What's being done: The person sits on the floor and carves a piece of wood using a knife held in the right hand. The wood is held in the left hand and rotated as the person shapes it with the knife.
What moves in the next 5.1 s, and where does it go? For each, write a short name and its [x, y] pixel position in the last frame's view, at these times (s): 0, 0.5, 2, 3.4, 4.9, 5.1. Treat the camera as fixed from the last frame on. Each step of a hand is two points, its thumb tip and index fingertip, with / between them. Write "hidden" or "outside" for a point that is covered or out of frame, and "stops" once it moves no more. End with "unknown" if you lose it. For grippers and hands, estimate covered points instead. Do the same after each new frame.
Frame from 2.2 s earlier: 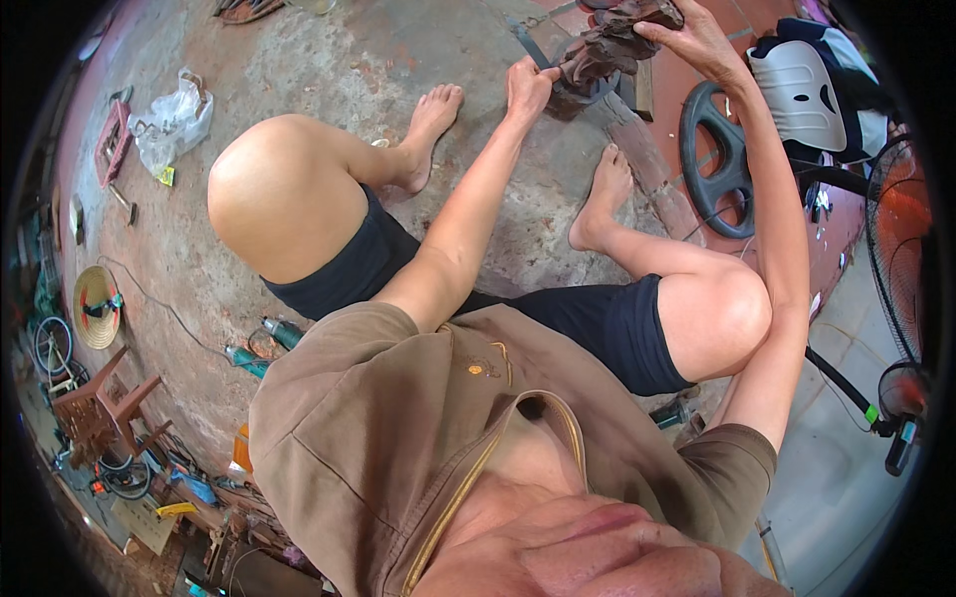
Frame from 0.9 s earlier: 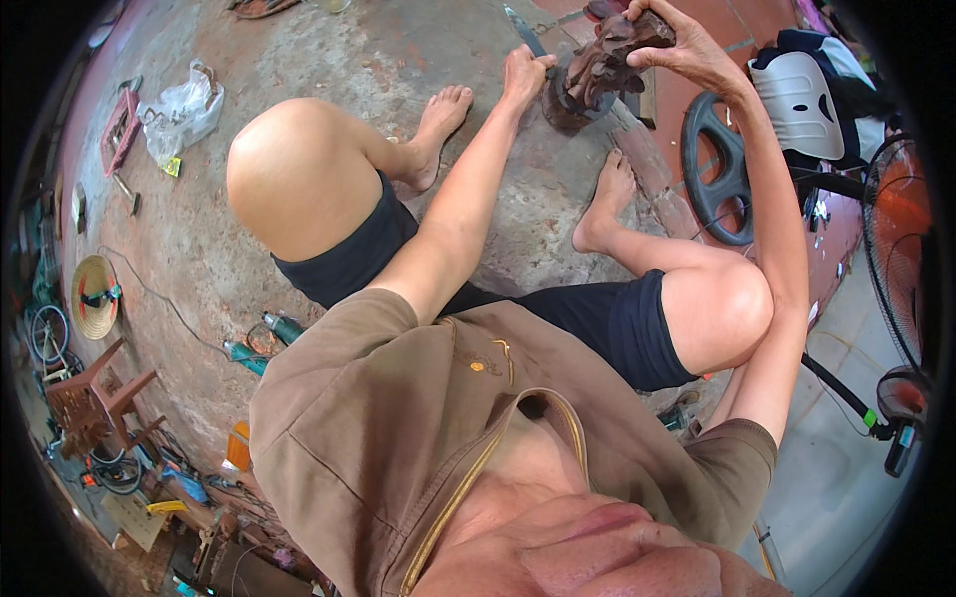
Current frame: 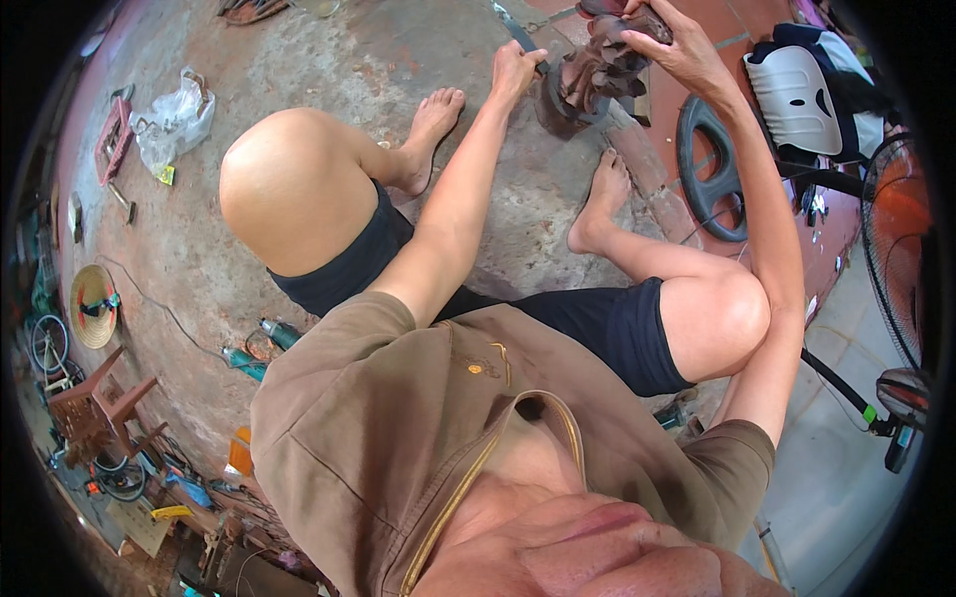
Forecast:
flat steel carving knife: [521, 37] [537, 56] [532, 59] [528, 60] [526, 53] [532, 47]
left hand: [545, 52]/[534, 61] [561, 81]/[556, 75] [552, 78]/[541, 82] stops
right hand: [623, 33]/[631, 11] [635, 48]/[634, 22] [616, 59]/[615, 29] stops

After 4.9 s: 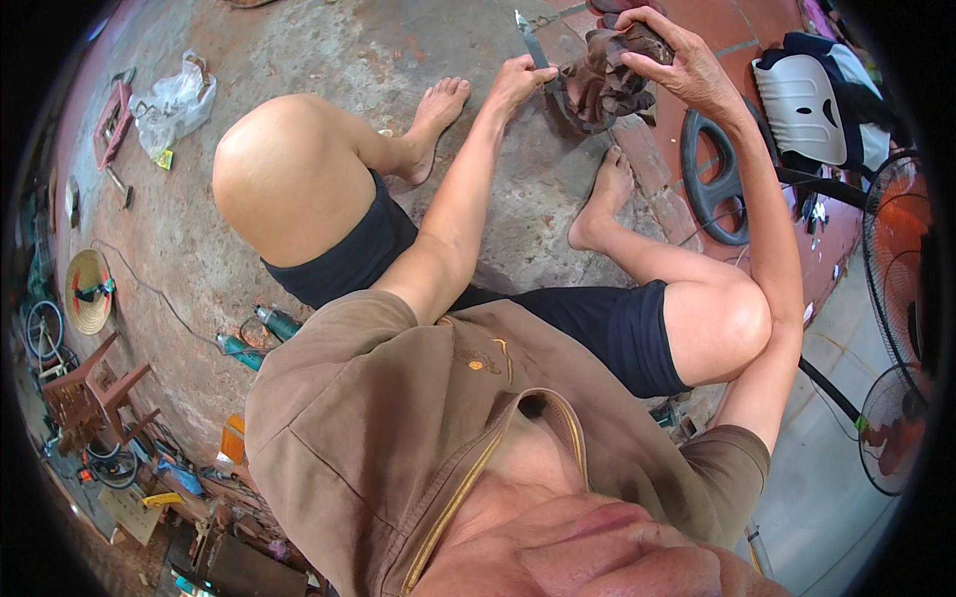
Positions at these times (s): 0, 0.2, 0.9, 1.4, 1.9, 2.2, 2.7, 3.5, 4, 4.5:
dark carved wooden figure: [606, 78] [608, 78] [607, 76] [607, 78] [608, 75] [610, 75] [613, 73] [612, 74] [609, 76] [620, 58]
flat steel carving knife: [533, 45] [540, 40] [532, 51] [512, 36] [537, 32] [516, 43] [542, 51] [530, 44] [498, 49] [529, 46]
left hand: [558, 69]/[549, 75] [557, 65]/[545, 71] [555, 66]/[549, 72] [541, 45]/[542, 50] [557, 50]/[550, 58] [543, 53]/[537, 61] [561, 79]/[544, 82] [559, 66]/[548, 70] [530, 54]/[529, 60] [560, 65]/[555, 68]
right hand: [627, 57]/[628, 27] [627, 56]/[627, 25] [629, 57]/[629, 25] [630, 55]/[628, 25] [632, 54]/[631, 23] [632, 45]/[631, 18] [636, 42]/[635, 15] [630, 47]/[630, 18] [627, 52]/[622, 11] [660, 12]/outside

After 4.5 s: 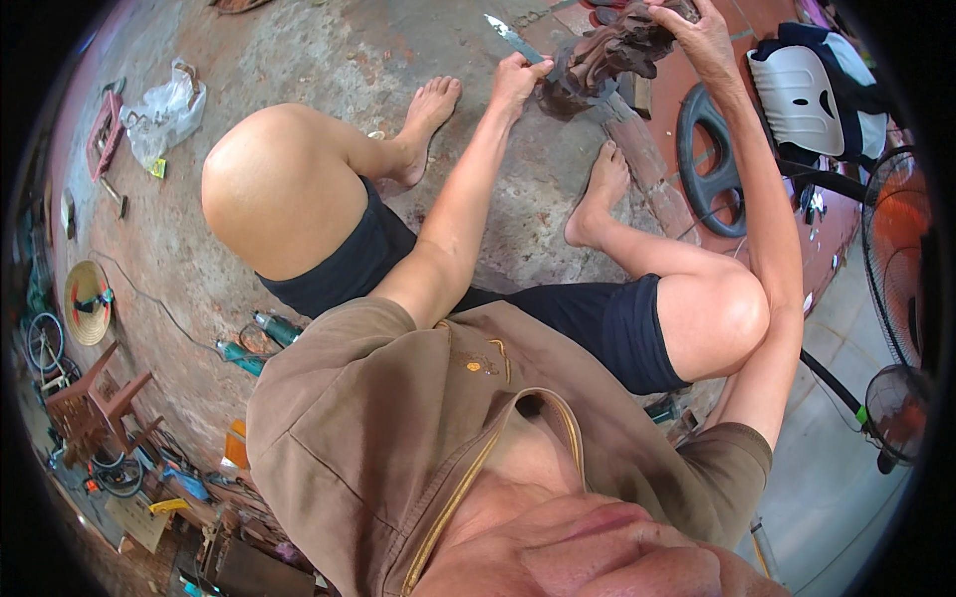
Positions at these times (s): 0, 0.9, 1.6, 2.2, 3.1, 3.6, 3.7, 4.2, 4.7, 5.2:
dark carved wooden figure: [611, 54] [602, 51] [607, 51] [602, 50] [599, 57] [600, 58] [601, 57] [594, 65] [593, 59] [579, 58]
flat steel carving knife: [518, 43] [536, 18] [498, 34] [493, 32] [535, 41] [527, 59] stops
left hand: [551, 61]/[546, 64] [559, 38]/[542, 44] [531, 39]/[527, 46] [531, 40]/[533, 47] [555, 63]/[541, 57] [553, 84]/[544, 80] [552, 85]/[545, 81] [553, 80]/[550, 78] [548, 72]/[542, 78] [551, 72]/[541, 86]
right hand: [651, 6]/outside [638, 5]/outside [641, 3]/outside [635, 3]/outside [627, 14]/outside [623, 48]/outside [621, 50]/outside [620, 66]/[618, 25] [624, 44]/[629, 14] [603, 53]/outside

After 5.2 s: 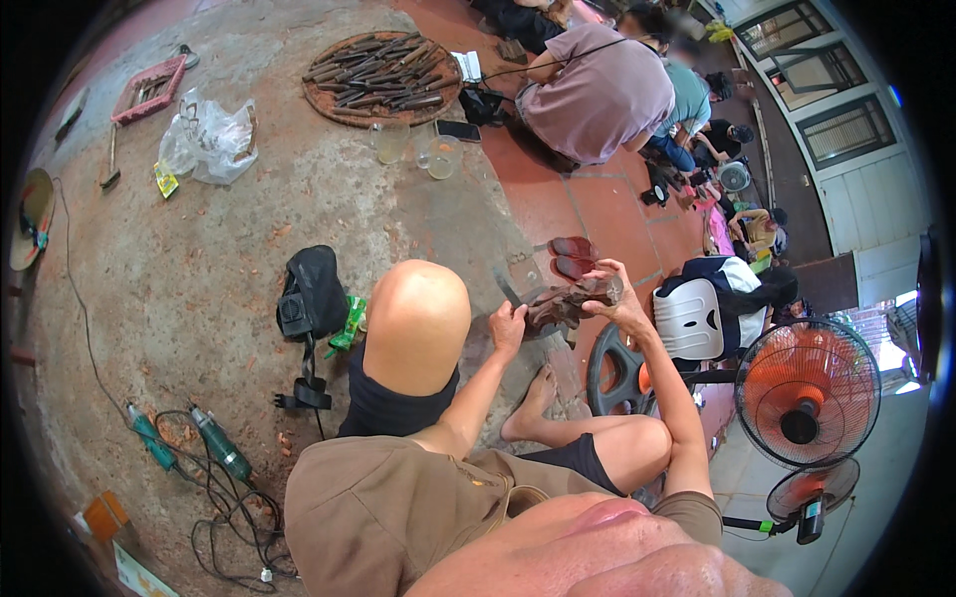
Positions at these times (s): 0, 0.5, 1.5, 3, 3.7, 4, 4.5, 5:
dark carved wooden figure: [566, 304] [559, 310] [587, 301] [583, 294] [576, 292] [579, 295] stops
flat steel carving knife: [509, 293] [497, 288] [497, 274] [515, 257] [508, 247] [520, 255] [512, 251] [523, 247]
left hand: [525, 304]/[513, 313] [517, 299]/[502, 311] [520, 283]/[512, 287] [528, 280]/[516, 280] [522, 268]/[512, 268] [529, 281]/[519, 277] [527, 274]/[514, 275] [530, 269]/[518, 268]
right hand: [585, 305]/[599, 264] [577, 318]/[589, 272] [618, 298]/[624, 281] [604, 285]/[607, 273] stops

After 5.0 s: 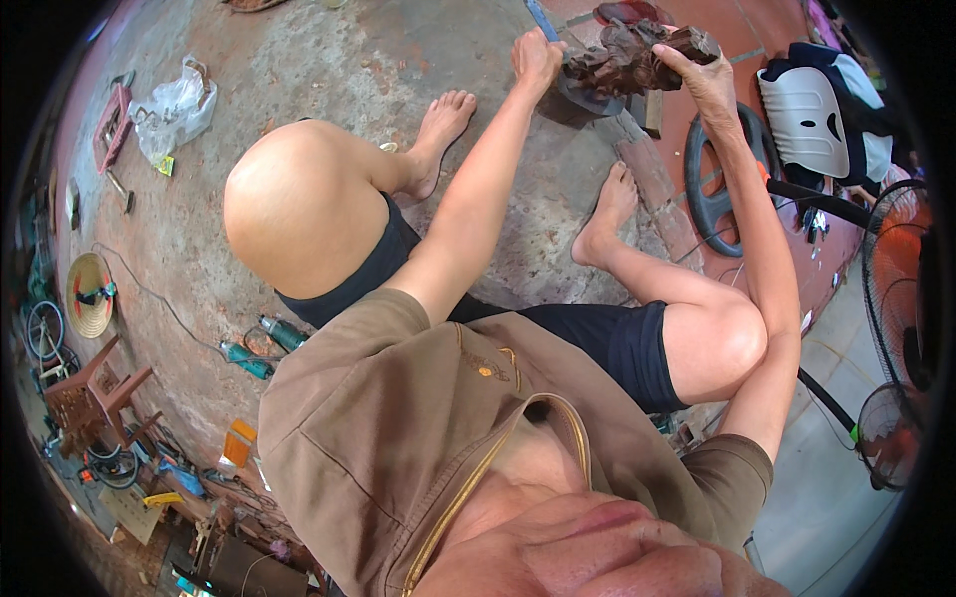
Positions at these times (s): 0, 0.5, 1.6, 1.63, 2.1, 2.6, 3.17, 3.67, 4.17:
flat steel carving knife: [542, 22] [544, 23] [544, 26] [544, 24] [530, 27] [517, 25] [548, 23] [523, 23] [510, 29]

